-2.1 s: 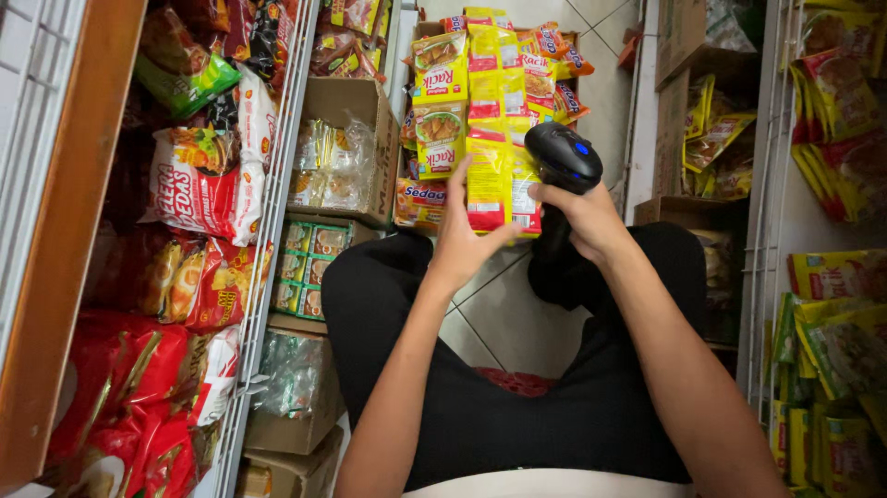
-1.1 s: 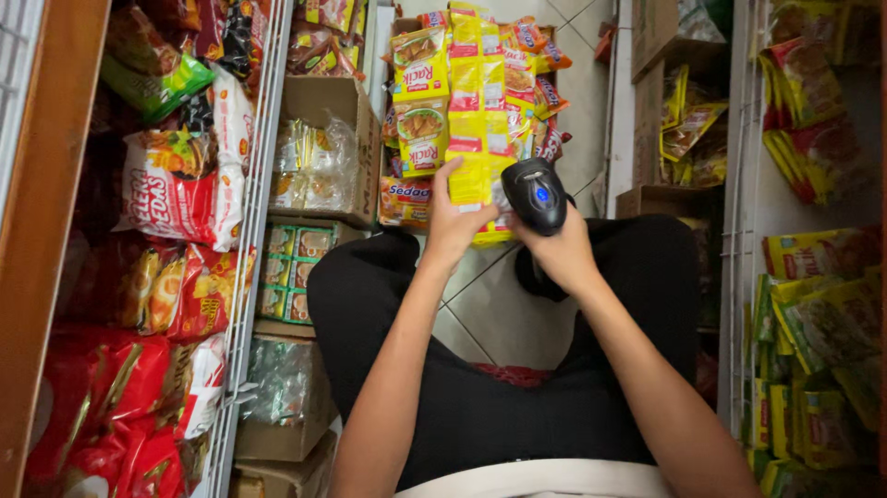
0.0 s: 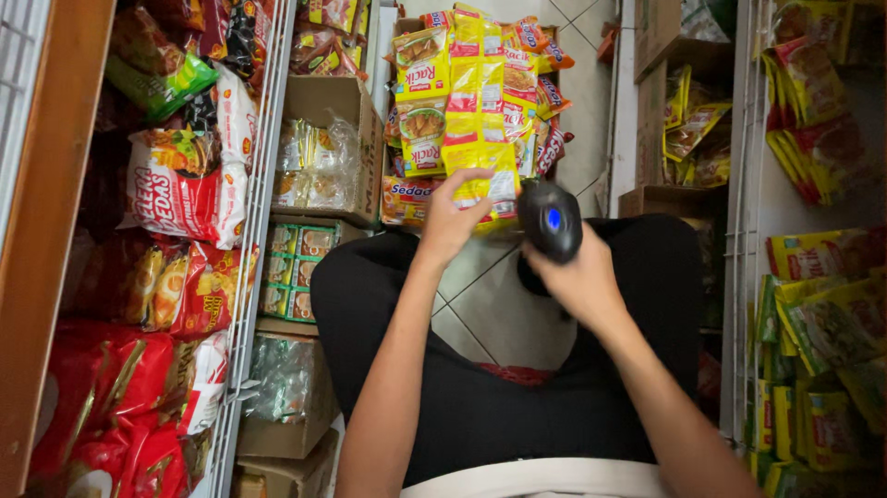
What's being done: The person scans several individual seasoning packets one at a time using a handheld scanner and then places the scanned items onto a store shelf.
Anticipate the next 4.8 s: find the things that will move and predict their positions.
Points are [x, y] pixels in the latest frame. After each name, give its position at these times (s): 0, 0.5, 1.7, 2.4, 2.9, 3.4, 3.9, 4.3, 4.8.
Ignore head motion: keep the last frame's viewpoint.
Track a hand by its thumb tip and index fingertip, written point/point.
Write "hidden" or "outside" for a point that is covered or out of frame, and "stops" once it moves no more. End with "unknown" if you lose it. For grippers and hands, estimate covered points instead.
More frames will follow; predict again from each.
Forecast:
black handheld barcode scanner: [549, 221] [533, 262] [540, 157] [525, 190] [545, 189] [527, 237] [615, 158] [560, 185] [540, 194]
left hand: [491, 202]/[490, 177] [492, 199]/[491, 171] [488, 232]/[437, 163] [484, 222]/[445, 172] [477, 207]/[461, 164] [478, 199]/[469, 158] [476, 194]/[454, 157] [476, 191]/[455, 151] [483, 193]/[464, 155]
right hand: [527, 250]/[541, 225] [513, 289]/[525, 267] [512, 187]/[515, 165] [497, 228]/[500, 196] [518, 215]/[526, 207] [515, 266]/[523, 242] [576, 178]/[602, 175] [533, 195]/[562, 195] [520, 206]/[542, 196]

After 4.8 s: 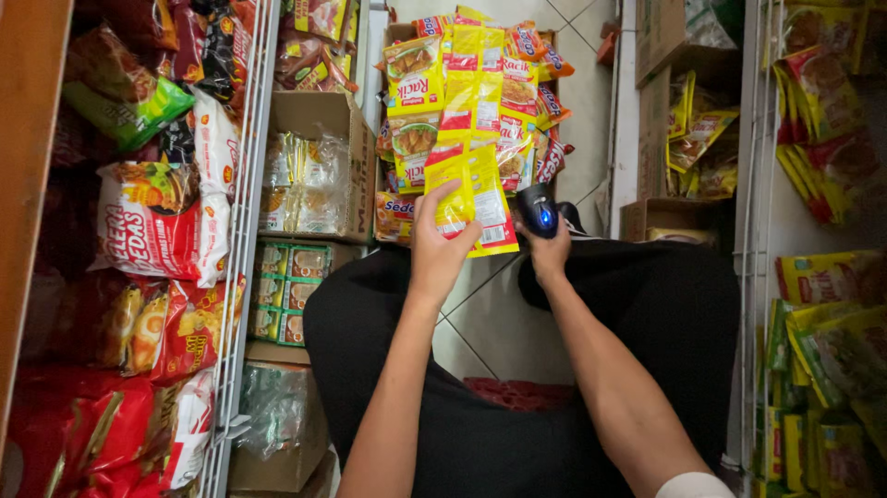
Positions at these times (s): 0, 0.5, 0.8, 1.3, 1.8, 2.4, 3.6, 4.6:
black handheld barcode scanner: [538, 212] [529, 227] [519, 236] hidden hidden hidden hidden [482, 258]
strip of yellow Racik seasoning packets: [468, 138] [471, 139] [467, 145] [469, 145] [471, 150] [493, 193] [492, 169] [484, 152]
left hand: [478, 225]/[458, 185] [480, 227]/[460, 187] [478, 233]/[460, 195] [478, 240]/[460, 202] [477, 242]/[462, 215] [488, 258]/[500, 231] [498, 250]/[486, 243] [462, 180]/[445, 170]
right hand: [517, 224]/[539, 213] [532, 244]/[543, 223] [528, 253]/[526, 224] [497, 246]/[500, 218] [500, 217]/[510, 201] [498, 223]/[493, 193] [519, 222]/[512, 215] [524, 171]/[478, 181]

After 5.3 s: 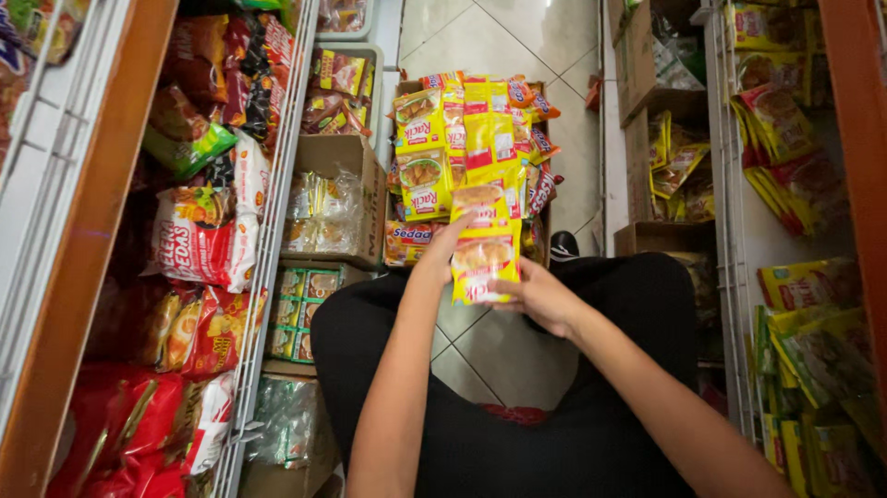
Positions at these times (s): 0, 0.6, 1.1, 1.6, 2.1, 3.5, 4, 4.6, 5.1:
strip of yellow Racik seasoning packets: [488, 208] [504, 206] [573, 147] [585, 75] [600, 75] [578, 252] [543, 227] [522, 249] [495, 210]
left hand: [474, 217]/[483, 216] [481, 208]/[484, 220] [530, 138]/[519, 113] outside outside [487, 241]/[484, 222] [523, 301]/[504, 249] [422, 267]/[418, 222] [438, 186]/[409, 139]
right hand: [493, 283]/[487, 266] [516, 219]/[512, 215] [613, 128]/[590, 104] [683, 39]/[647, 5] [614, 104]/[603, 86] [633, 227]/[602, 206] [550, 174]/[541, 167] [602, 229]/[591, 203] [583, 254]/[599, 224]

